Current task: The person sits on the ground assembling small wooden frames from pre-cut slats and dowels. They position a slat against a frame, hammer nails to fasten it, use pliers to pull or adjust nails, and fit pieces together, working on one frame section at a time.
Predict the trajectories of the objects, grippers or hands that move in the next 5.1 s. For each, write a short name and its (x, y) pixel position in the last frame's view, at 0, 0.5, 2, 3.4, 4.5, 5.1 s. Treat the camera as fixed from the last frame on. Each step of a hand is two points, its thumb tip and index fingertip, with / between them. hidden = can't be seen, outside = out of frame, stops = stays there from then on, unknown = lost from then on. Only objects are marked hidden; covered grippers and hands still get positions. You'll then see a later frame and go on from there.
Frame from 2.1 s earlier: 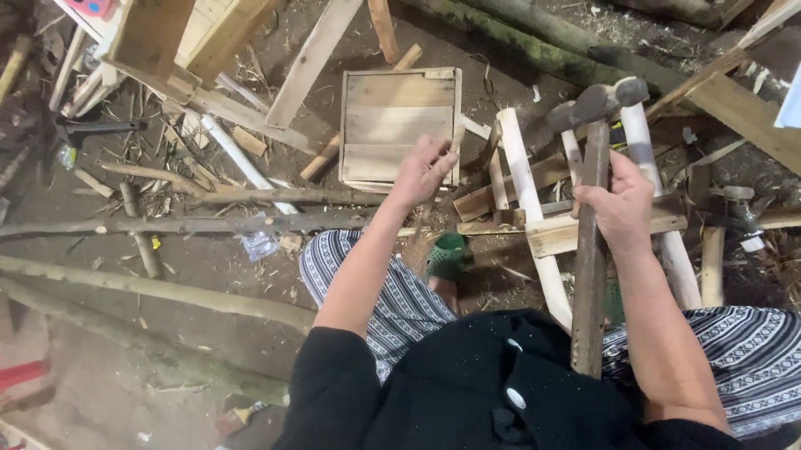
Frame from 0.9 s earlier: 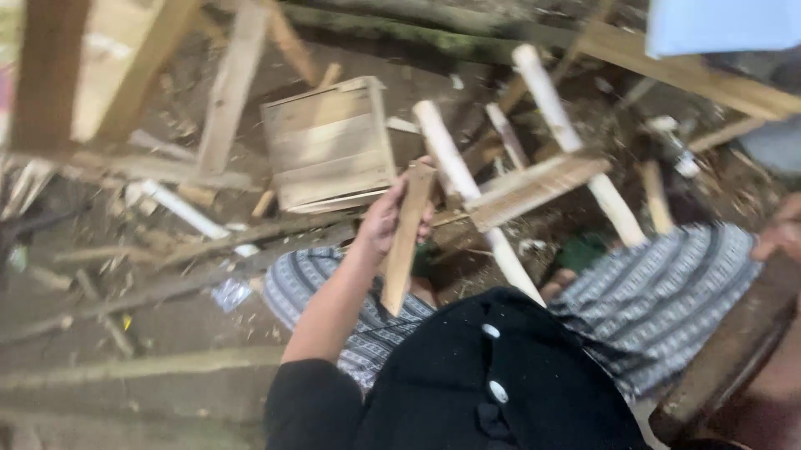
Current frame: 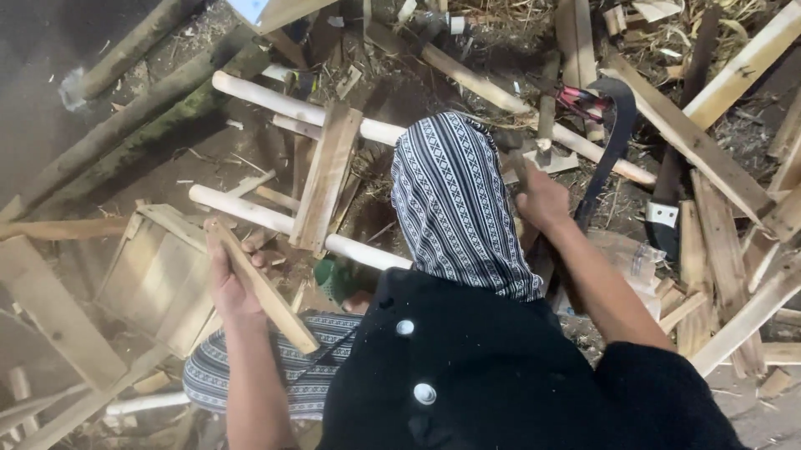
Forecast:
hammer with dark wooden handle: (531, 222) (537, 243) hidden hidden hidden hidden
short flat wooden slat: (263, 288) (260, 296) (151, 276) (185, 289) (196, 283) (190, 284)
red-and-black pliers: (576, 100) (576, 100) (294, 62) (181, 287) (189, 282) (219, 267)
left hand: (199, 240)/(231, 234) (204, 257)/(215, 252) (156, 244)/(137, 229) (209, 248)/(174, 235) (221, 239)/(180, 229) (210, 241)/(186, 226)
right hand: (523, 196)/(527, 164) (549, 147)/(556, 143) (325, 53)/(314, 39) (247, 252)/(238, 255) (239, 257)/(238, 262) (274, 258)/(270, 246)

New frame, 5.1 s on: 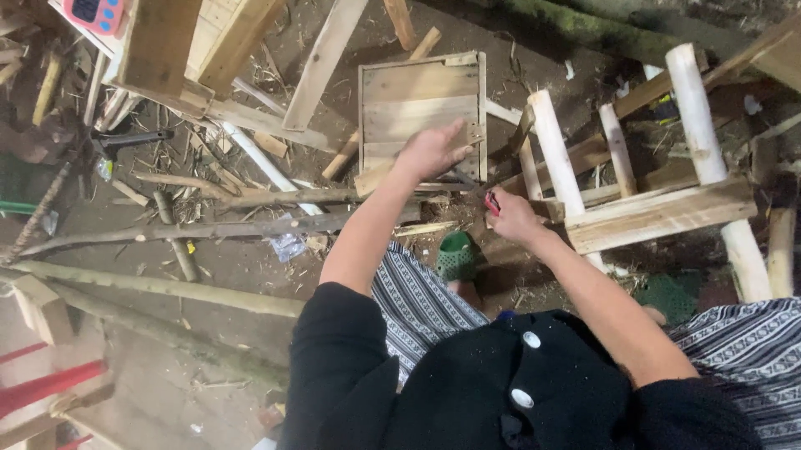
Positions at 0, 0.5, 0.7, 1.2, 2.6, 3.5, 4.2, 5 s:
short flat wooden slat: (414, 161) (411, 164) (412, 165) (412, 165) (405, 171) (396, 190) (381, 177) (403, 172)
red-and-black pliers: (486, 198) (491, 201) (488, 202) (486, 199) (484, 200) (474, 192) (467, 198) (467, 198)
left hand: (470, 156)/(464, 124) (465, 163)/(459, 125) (464, 164)/(458, 129) (464, 165)/(459, 130) (454, 177)/(451, 148) (443, 184)/(437, 175) (428, 165)/(407, 149) (439, 176)/(427, 154)
right hand: (481, 217)/(487, 205) (478, 212)/(481, 207) (473, 212)/(484, 212) (480, 202)/(469, 198) (478, 214)/(480, 214) (477, 208)/(484, 200) (459, 212)/(465, 214) (457, 215)/(456, 207)

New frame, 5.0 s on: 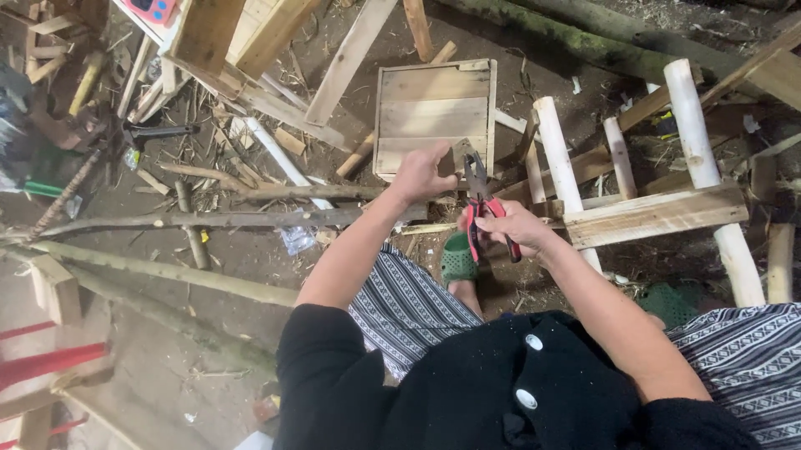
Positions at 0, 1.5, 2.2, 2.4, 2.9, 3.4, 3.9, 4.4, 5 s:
short flat wooden slat: (422, 177) (355, 183) (375, 177) (375, 178) (388, 177) (417, 180) (413, 180) (425, 188) (425, 191)
red-and-black pliers: (483, 204) (460, 170) (460, 167) (461, 167) (504, 182) (494, 208) (497, 211) stops
left hand: (457, 183)/(446, 161) (396, 160)/(379, 148) (412, 163)/(399, 149) (411, 164)/(399, 148) (427, 170)/(422, 149) (459, 179)/(457, 162) (457, 180)/(456, 160) (466, 173)/(462, 157) (473, 183)/(466, 161)
right hand: (473, 219)/(472, 212) (454, 172)/(455, 171) (448, 178)/(454, 169) (457, 175)/(458, 168) (496, 200)/(493, 179) (489, 234)/(489, 212) (498, 231)/(489, 207) (493, 229)/(490, 204) (489, 228)/(489, 216)

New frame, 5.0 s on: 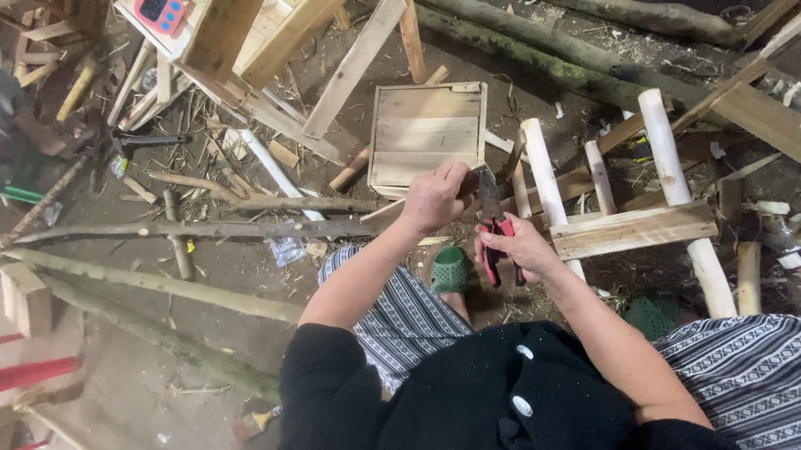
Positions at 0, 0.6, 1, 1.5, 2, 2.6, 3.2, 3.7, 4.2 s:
short flat wooden slat: (422, 200) (414, 198) (422, 197) (371, 181) (350, 178) (443, 205) (508, 225) (460, 181) (424, 139)
red-and-black pliers: (493, 222) (488, 223) (484, 228) (474, 215) (460, 183) (591, 187) (632, 204) (779, 232) (792, 425)
left hand: (468, 194)/(462, 172) (455, 209)/(455, 193) (451, 210)/(453, 194) (413, 168)/(395, 149) (394, 163)/(373, 148) (479, 204)/(473, 181) (554, 236)/(561, 204) (495, 187)/(497, 150) (460, 165)/(455, 135)
right hand: (483, 237)/(483, 226) (476, 243)/(481, 232) (477, 252)/(491, 242) (471, 235)/(485, 227) (456, 189)/(462, 186) (572, 212)/(581, 174) (587, 223)/(623, 189) (778, 221)/outside (774, 409)/(790, 417)

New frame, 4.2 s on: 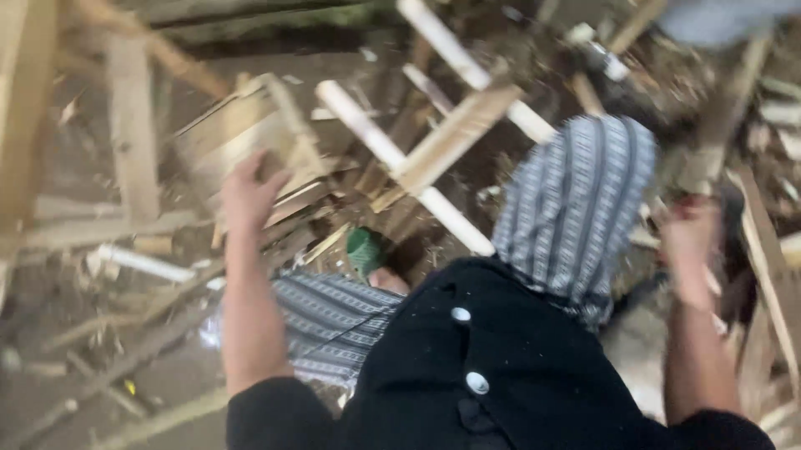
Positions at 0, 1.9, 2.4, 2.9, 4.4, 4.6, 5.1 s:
short flat wooden slat: (240, 175) (206, 96) (246, 157) (387, 197) (240, 238) (234, 248) (252, 253)
square wooden panel with rim: (250, 148) (250, 148) (250, 148) (250, 148) (250, 148) (250, 148) (272, 175)
wooden stool frame with round legs: (453, 138) (453, 138) (453, 138) (469, 158) hidden (437, 124) (437, 124)
left hand: (291, 177)/(269, 153) (226, 95)/(207, 69) (280, 156)/(279, 134) (401, 169)/(409, 166) (235, 211)/(230, 210) (231, 225)/(233, 221) (249, 230)/(250, 221)

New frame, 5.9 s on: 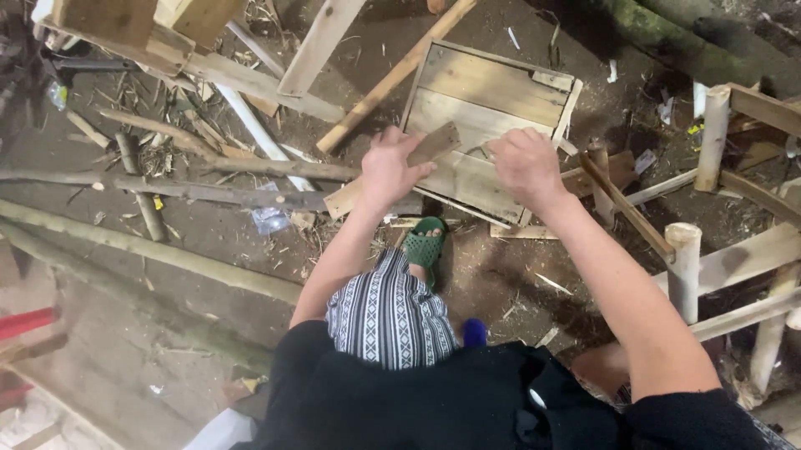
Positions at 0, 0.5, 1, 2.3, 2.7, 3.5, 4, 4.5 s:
short flat wooden slat: (392, 170) (394, 170) (434, 173) (448, 169) stops
small metal nail: (486, 150) (475, 146) (540, 160) (533, 161) (527, 176) (530, 170) (523, 172) (519, 170)
left hand: (430, 170)/(423, 140) (432, 171)/(425, 139) (473, 186)/(478, 153) (510, 184)/(511, 183) (515, 180)/(510, 181) (508, 181)/(508, 165) (506, 182)/(509, 166) (512, 177)/(513, 170)
right hand: (492, 152)/(492, 151) (478, 150)/(487, 151) (539, 164)/(536, 156) (524, 182)/(534, 157) (529, 182)/(527, 176) (529, 175)/(529, 175) (526, 173)/(524, 174) (521, 173)/(521, 173)

